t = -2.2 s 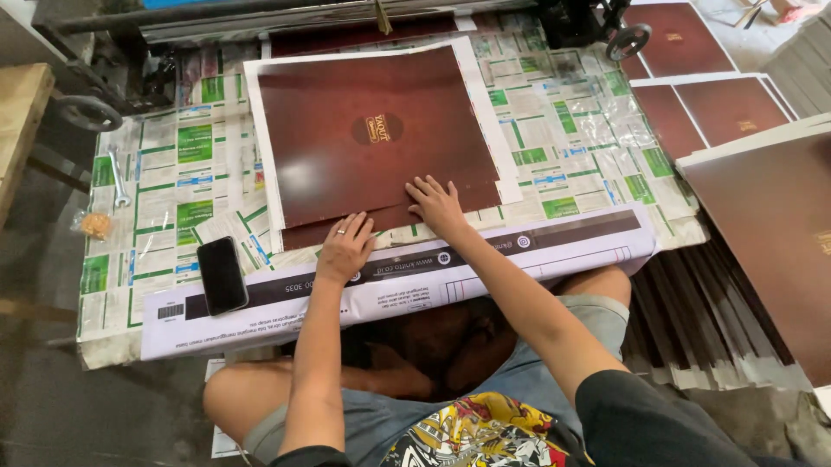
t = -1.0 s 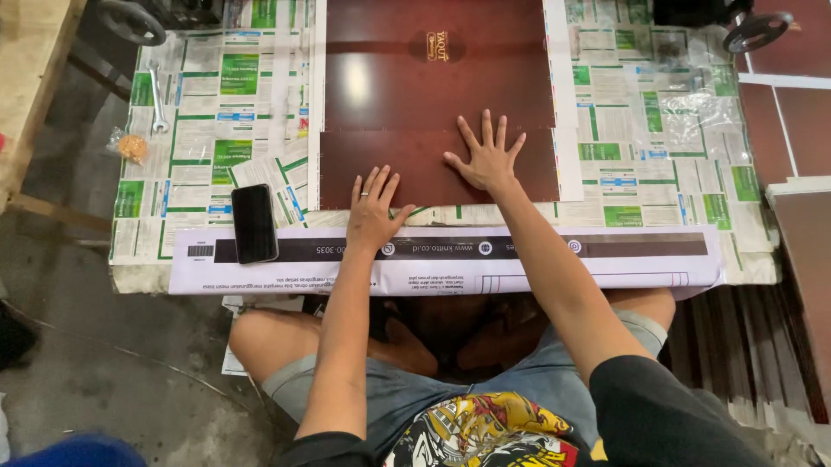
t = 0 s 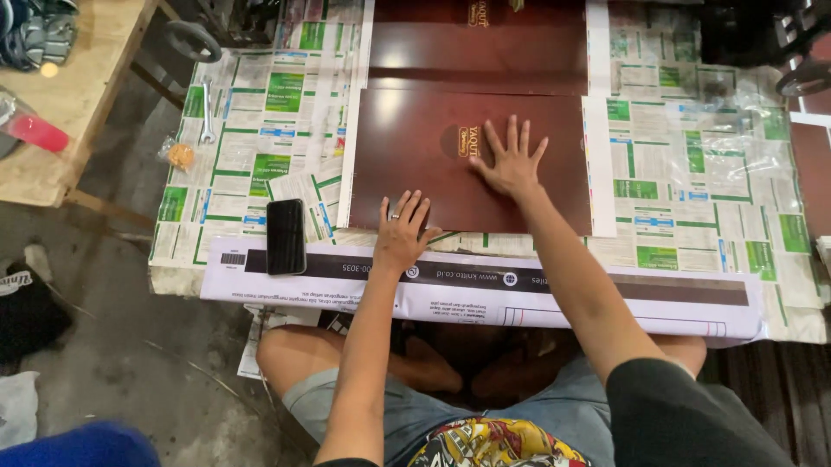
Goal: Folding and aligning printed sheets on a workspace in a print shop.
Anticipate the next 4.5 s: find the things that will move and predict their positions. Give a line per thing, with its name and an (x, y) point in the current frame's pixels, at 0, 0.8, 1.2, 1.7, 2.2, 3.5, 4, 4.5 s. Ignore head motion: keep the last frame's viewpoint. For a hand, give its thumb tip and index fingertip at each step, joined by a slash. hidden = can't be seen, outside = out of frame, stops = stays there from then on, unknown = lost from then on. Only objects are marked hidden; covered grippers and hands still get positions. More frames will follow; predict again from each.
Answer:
maroon printed sheet: (478, 23) (488, 0) hidden hidden hidden hidden hidden hidden
maroon printed sheet: (467, 149) (479, 106) (473, 123) (474, 85) (477, 56) (454, 14) hidden hidden
maroon printed sheet: hidden (464, 216) (464, 216) (464, 216) (464, 216) (472, 151) (467, 158) (471, 142)
left hand: (441, 230)/(425, 201) (436, 229)/(435, 212) (435, 231)/(433, 215) (438, 235)/(431, 212) (441, 232)/(432, 209) (446, 234)/(430, 200) (433, 221)/(433, 205) (440, 237)/(452, 214)
right hand: (469, 158)/(488, 119) (524, 180)/(504, 161) (473, 227)/(486, 192) (470, 185)/(488, 149) (472, 158)/(493, 121) (473, 226)/(477, 186) (474, 233)/(476, 199) (498, 169)/(498, 164)

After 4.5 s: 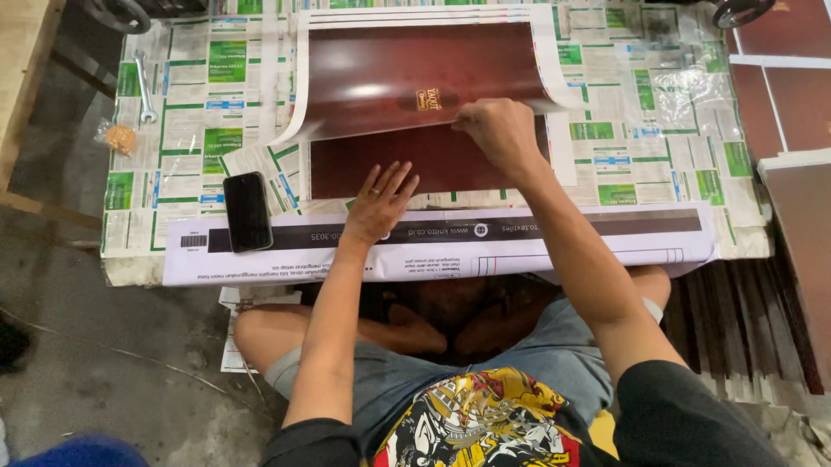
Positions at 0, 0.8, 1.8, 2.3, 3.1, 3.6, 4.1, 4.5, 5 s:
maroon printed sheet: (426, 88) (422, 36) outside outside hidden hidden hidden hidden hidden
maroon printed sheet: (426, 158) (426, 158) (426, 158) (415, 133) (414, 121) (423, 69) (420, 27) (427, 2) outside
left hand: (408, 202)/(418, 177) (408, 197)/(407, 183) (413, 204)/(397, 171) (417, 207)/(394, 173) (393, 188)/(404, 172) (411, 201)/(409, 176) (413, 203)/(410, 178) (411, 205)/(410, 179) (415, 204)/(400, 174)
right hand: (457, 124)/(457, 120) (430, 154)/(443, 115) (425, 185)/(435, 135) (436, 211)/(436, 170) (451, 194)/(441, 169) (444, 162)/(442, 133) (429, 139)/(442, 103) (427, 118)/(445, 81) (433, 205)/(441, 151)

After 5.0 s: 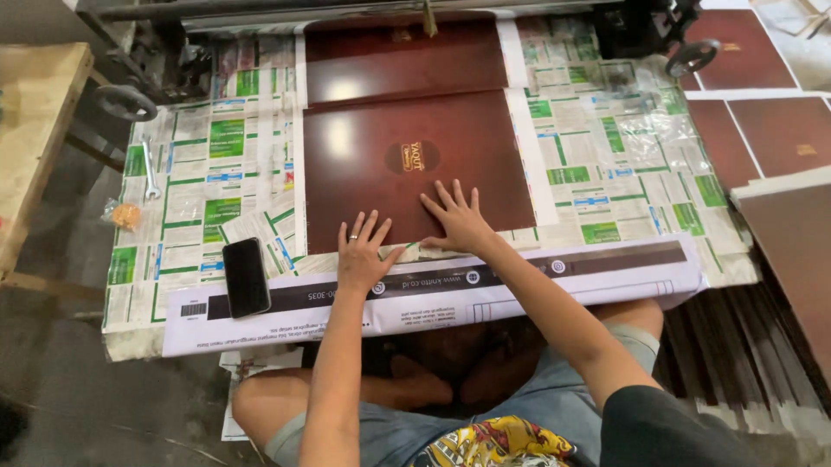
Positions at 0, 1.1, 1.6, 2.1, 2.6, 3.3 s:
maroon printed sheet: (413, 158) (416, 144) (412, 130) (406, 96) (404, 73) (415, 49)
right hand: (422, 247)/(426, 195) (454, 194)/(439, 179) (426, 230)/(433, 194) (412, 168)/(421, 137) (411, 142)/(419, 113) (470, 242)/(473, 223)

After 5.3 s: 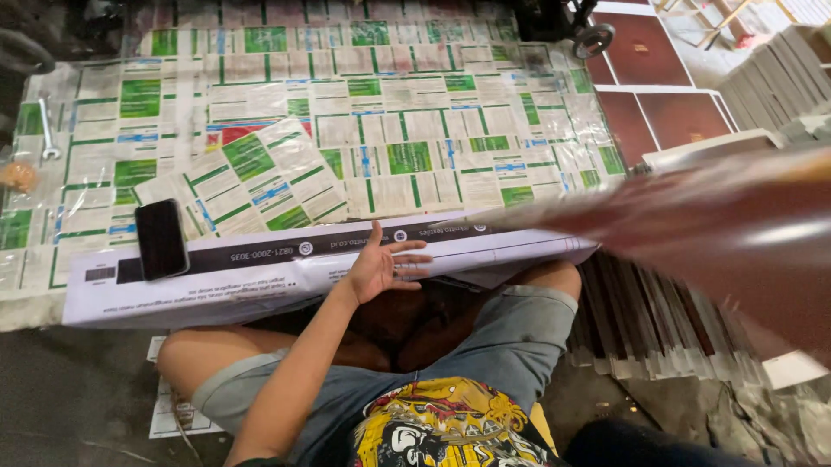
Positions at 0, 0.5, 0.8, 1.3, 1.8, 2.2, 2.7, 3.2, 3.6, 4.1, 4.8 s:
left hand: (373, 223)/(422, 245) (245, 336)/(262, 330) (268, 350)/(265, 324) (266, 370)/(256, 366) (340, 388)/(356, 383) (342, 390)/(353, 392) (337, 389)/(343, 391) (340, 392)/(345, 396) (338, 392)/(342, 396) (336, 385)/(342, 381) (327, 367)/(327, 367)

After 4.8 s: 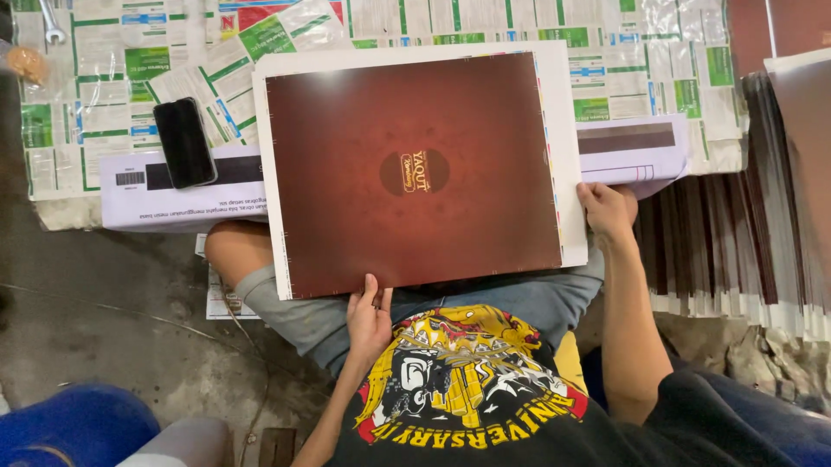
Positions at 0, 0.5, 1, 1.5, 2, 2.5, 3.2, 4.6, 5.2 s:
stack of maroon printed sheets: (414, 171) (423, 172) (393, 31) (397, 32) (416, 110) stops
maroon printed sheet: hidden hidden hidden hidden (414, 3) outside outside hidden hidden
maroon printed sheet: hidden hidden hidden hidden hidden (413, 104) (413, 104) outside outside
left hand: (368, 279)/(368, 278) (371, 277)/(368, 272) (349, 134)/(348, 137) (338, 128)/(360, 144) (377, 145)/(366, 114) (381, 149)/(373, 112) (379, 148)/(373, 112) (383, 145)/(381, 101) (382, 146)/(380, 105)
right hand: (580, 187)/(576, 196) (594, 187)/(585, 191) (559, 47)/(562, 57) (435, 137)/(420, 93) (445, 97)/(434, 71) (414, 94)/(422, 53) (400, 23)/outside (417, 121)/(429, 75) (410, 63)/(429, 17)

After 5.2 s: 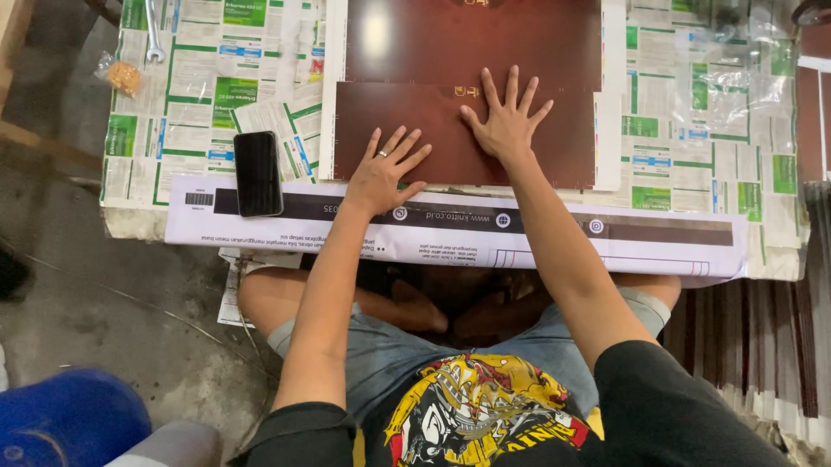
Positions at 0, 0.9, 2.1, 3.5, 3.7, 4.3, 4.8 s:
maroon printed sheet: (473, 19) outside hidden hidden hidden hidden hidden
maroon printed sheet: (464, 125) (464, 125) (481, 52) (486, 2) outside hidden hidden
maroon printed sheet: hidden hidden (461, 87) (461, 87) (461, 87) (466, 75) (479, 38)
right hand: (462, 110)/(486, 70) (443, 112)/(469, 69) (464, 165)/(482, 125) (460, 80)/(484, 39) (462, 70)/(486, 29) (468, 182)/(463, 147) (508, 122)/(500, 103)

